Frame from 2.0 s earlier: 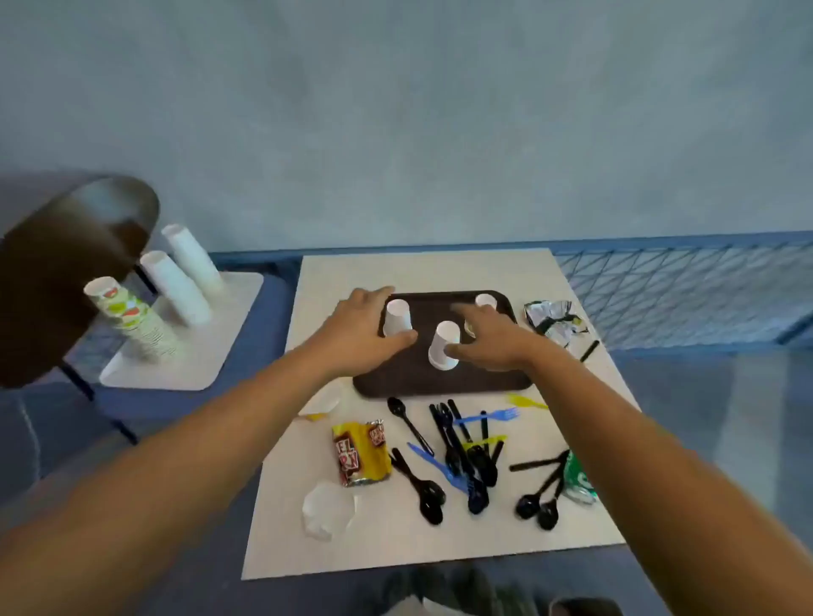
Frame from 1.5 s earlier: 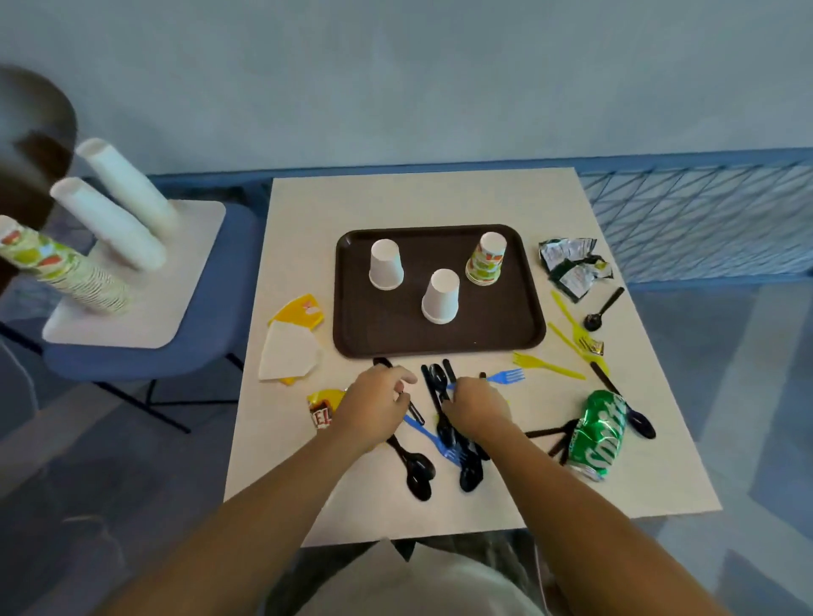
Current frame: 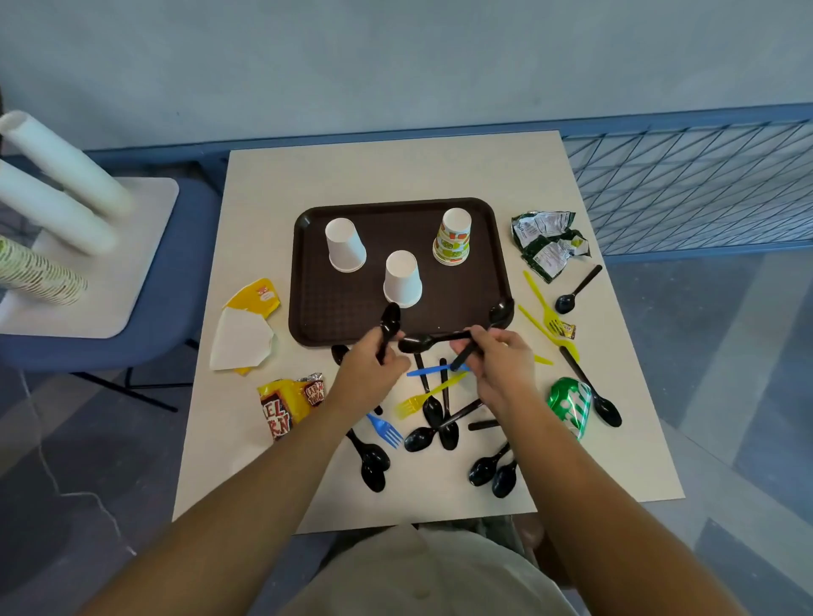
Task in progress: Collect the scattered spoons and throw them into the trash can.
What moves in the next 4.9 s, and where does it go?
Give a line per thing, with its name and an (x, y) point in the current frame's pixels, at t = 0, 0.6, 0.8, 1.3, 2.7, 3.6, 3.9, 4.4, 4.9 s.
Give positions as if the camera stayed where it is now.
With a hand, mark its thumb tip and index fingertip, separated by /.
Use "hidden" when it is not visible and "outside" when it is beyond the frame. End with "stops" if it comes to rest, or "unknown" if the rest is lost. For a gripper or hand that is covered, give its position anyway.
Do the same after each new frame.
bunch of black plastic spoons: (389, 328) (360, 326) (377, 344) (385, 364) (423, 431) outside (588, 586) (573, 573) (573, 573)
bunch of black plastic spoons: (483, 331) (457, 372) (440, 417) (466, 398) (515, 465) outside outside (580, 586) (580, 586)
left hand: (405, 357)/(405, 346) (382, 337)/(376, 358) (374, 366)/(380, 383) (380, 384)/(385, 399) (435, 465)/(414, 479) outside (576, 599)/(580, 611) (595, 588)/(570, 553) (631, 592)/(612, 551)
right hand: (476, 331)/(488, 331) (461, 385)/(463, 386) (440, 430)/(461, 422) (475, 412)/(482, 414) (506, 450)/(491, 456) outside outside (615, 603)/(611, 580) (655, 569)/(649, 531)

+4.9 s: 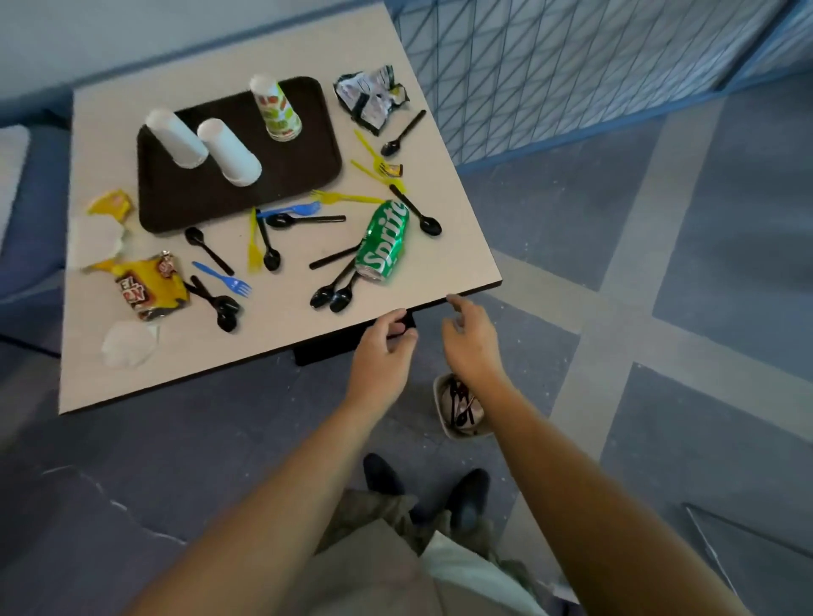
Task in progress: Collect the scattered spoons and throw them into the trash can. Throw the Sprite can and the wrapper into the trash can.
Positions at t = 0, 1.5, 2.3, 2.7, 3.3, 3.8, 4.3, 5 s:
green Sprite can: (382, 240) (335, 167) (345, 162) (333, 151) (314, 140) (284, 167) (307, 278) (468, 375)
green and silver wrapper: (371, 97) (371, 97) (371, 97) (371, 97) (368, 97) (355, 106) (374, 246) (532, 370)
black plastic spoon: (403, 133) (403, 133) (385, 149) (388, 52) (369, 100) (349, 148) (363, 294) hidden
left hand: (412, 328)/(406, 309) (324, 126)/(328, 132) (337, 122)/(341, 128) (328, 116)/(332, 119) (309, 108)/(313, 112) (269, 154)/(279, 146) (291, 277)/(299, 262) (472, 382)/(462, 371)
right hand: (449, 319)/(451, 297) (409, 133)/(399, 119) (389, 155)/(394, 159) (386, 60)/(386, 75) (377, 105)/(379, 102) (353, 125)/(367, 131) (375, 275)/(377, 284) (525, 389)/(525, 390)

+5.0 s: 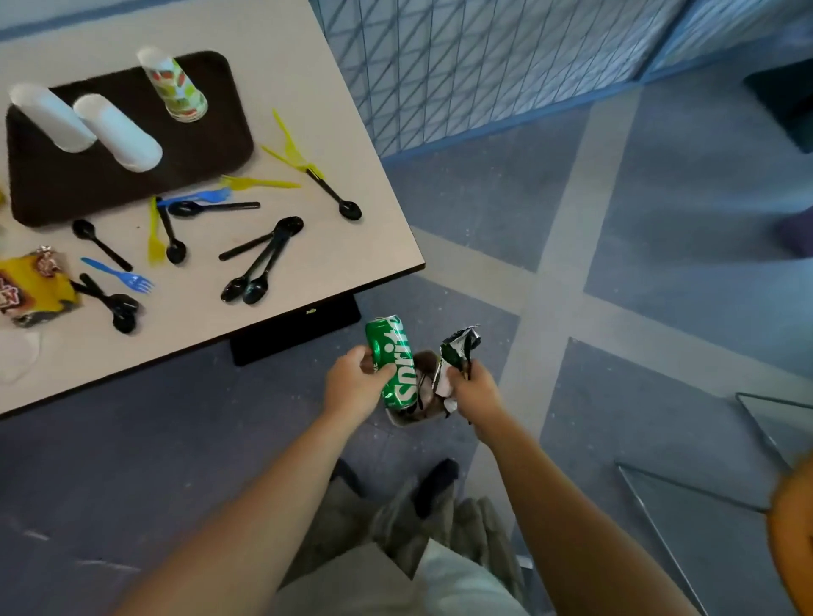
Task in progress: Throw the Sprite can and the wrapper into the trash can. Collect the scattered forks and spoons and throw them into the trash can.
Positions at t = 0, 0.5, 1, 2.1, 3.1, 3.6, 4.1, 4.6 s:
green Sprite can: (393, 362) (405, 382) (418, 379) hidden hidden hidden hidden hidden
green and silver wrapper: (457, 352) (426, 385) (427, 387) hidden hidden hidden hidden hidden
black plastic spoon: (334, 194) (334, 194) (334, 194) (334, 194) (315, 206) (251, 166) (237, 174) (260, 186)
yellow plastic fork: (288, 140) (288, 140) (288, 140) (288, 140) (288, 140) (288, 140) (288, 140) (314, 152)
left hand: (395, 368)/(386, 358) (405, 383)/(401, 390) (411, 381)/(401, 368) (183, 262)/(174, 241) (168, 157)/(170, 143) (224, 159)/(228, 162) (207, 173)/(215, 165) (233, 182)/(246, 164)
right hand: (451, 371)/(451, 372) (424, 403)/(423, 411) (425, 392)/(431, 390) (287, 255)/(291, 228) (331, 216)/(328, 214) (245, 153)/(234, 152) (298, 126)/(271, 122) (333, 135)/(327, 131)

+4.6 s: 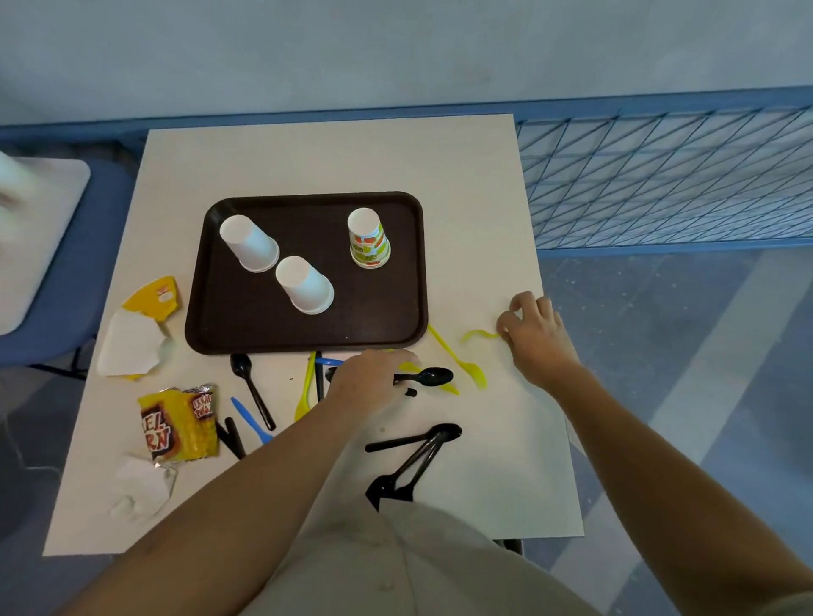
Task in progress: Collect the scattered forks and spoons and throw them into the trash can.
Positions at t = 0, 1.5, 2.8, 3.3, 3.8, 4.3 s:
black plastic spoon: (423, 377) (382, 346) outside outside hidden hidden
yellow plastic fork: (432, 380) (379, 343) outside outside (496, 578) hidden
yellow plastic fork: (483, 335) (468, 326) outside outside (518, 584) hidden
yellow plastic fork: (459, 357) (471, 378) outside outside (521, 593) hidden
left hand: (402, 379)/(418, 355) (367, 374)/(384, 363) outside outside (496, 595)/(483, 601) outside/(492, 603)
right hand: (516, 337)/(510, 331) (475, 348)/(478, 364) outside outside (526, 613)/(521, 611) outside

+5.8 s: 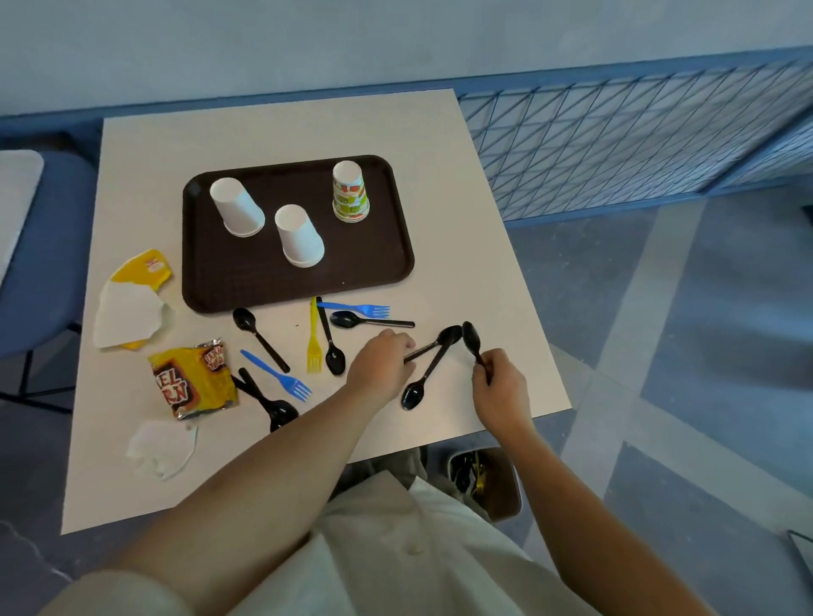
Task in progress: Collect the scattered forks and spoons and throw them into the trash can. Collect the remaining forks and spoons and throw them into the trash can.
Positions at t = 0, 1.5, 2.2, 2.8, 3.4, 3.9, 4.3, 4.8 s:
bunch of black plastic spoons: (475, 348) (379, 315) (453, 303) (432, 336) (480, 408) (621, 507) (571, 517) hidden
bunch of black plastic spoons: (432, 344) (337, 327) (385, 302) (362, 305) (424, 402) (549, 496) (513, 500) hidden
left hand: (412, 359)/(412, 343) (311, 336)/(325, 323) (376, 311)/(376, 301) (353, 321)/(366, 335) (404, 434)/(435, 450) (547, 527)/(560, 542) (511, 517)/(506, 533) (514, 487)/(491, 473)
right hand: (482, 366)/(477, 366) (403, 330)/(400, 318) (467, 329)/(465, 334) (429, 363)/(413, 354) (479, 428)/(475, 446) (631, 533)/(621, 540) (577, 540)/(572, 551) (529, 501)/(528, 500)

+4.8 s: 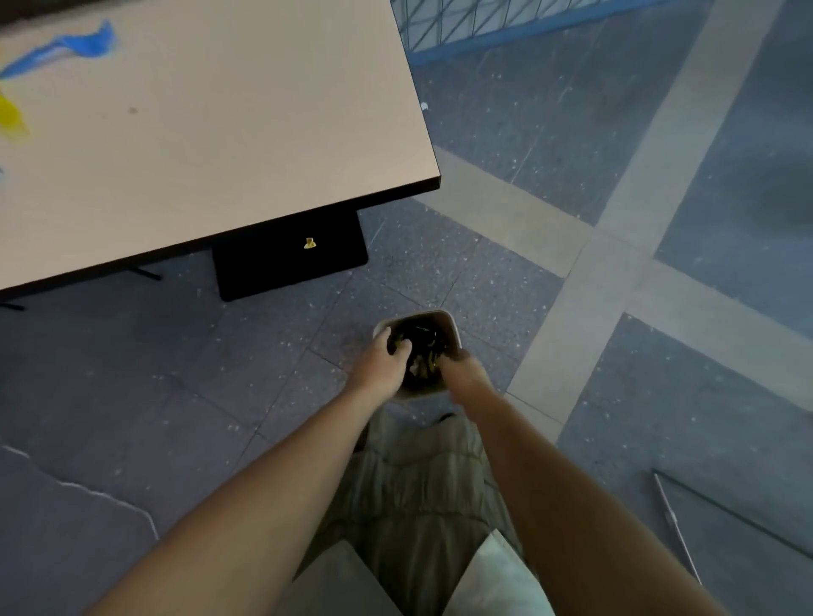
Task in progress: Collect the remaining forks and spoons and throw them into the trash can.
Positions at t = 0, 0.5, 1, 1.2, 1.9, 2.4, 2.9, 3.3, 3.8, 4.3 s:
blue plastic fork: (61, 50) (61, 50) (61, 50) (61, 50) (61, 50) outside outside outside outside outside
yellow plastic fork: (9, 114) (9, 114) (9, 114) (9, 114) (9, 114) (9, 114) (9, 114) (19, 120) outside outside
left hand: (409, 336)/(389, 325) (278, 291)/(276, 260) outside outside outside outside outside outside outside outside
right hand: (439, 358)/(446, 360) (391, 283)/(392, 257) (3, 162)/(23, 142) outside (36, 40)/(26, 29) outside outside outside outside outside

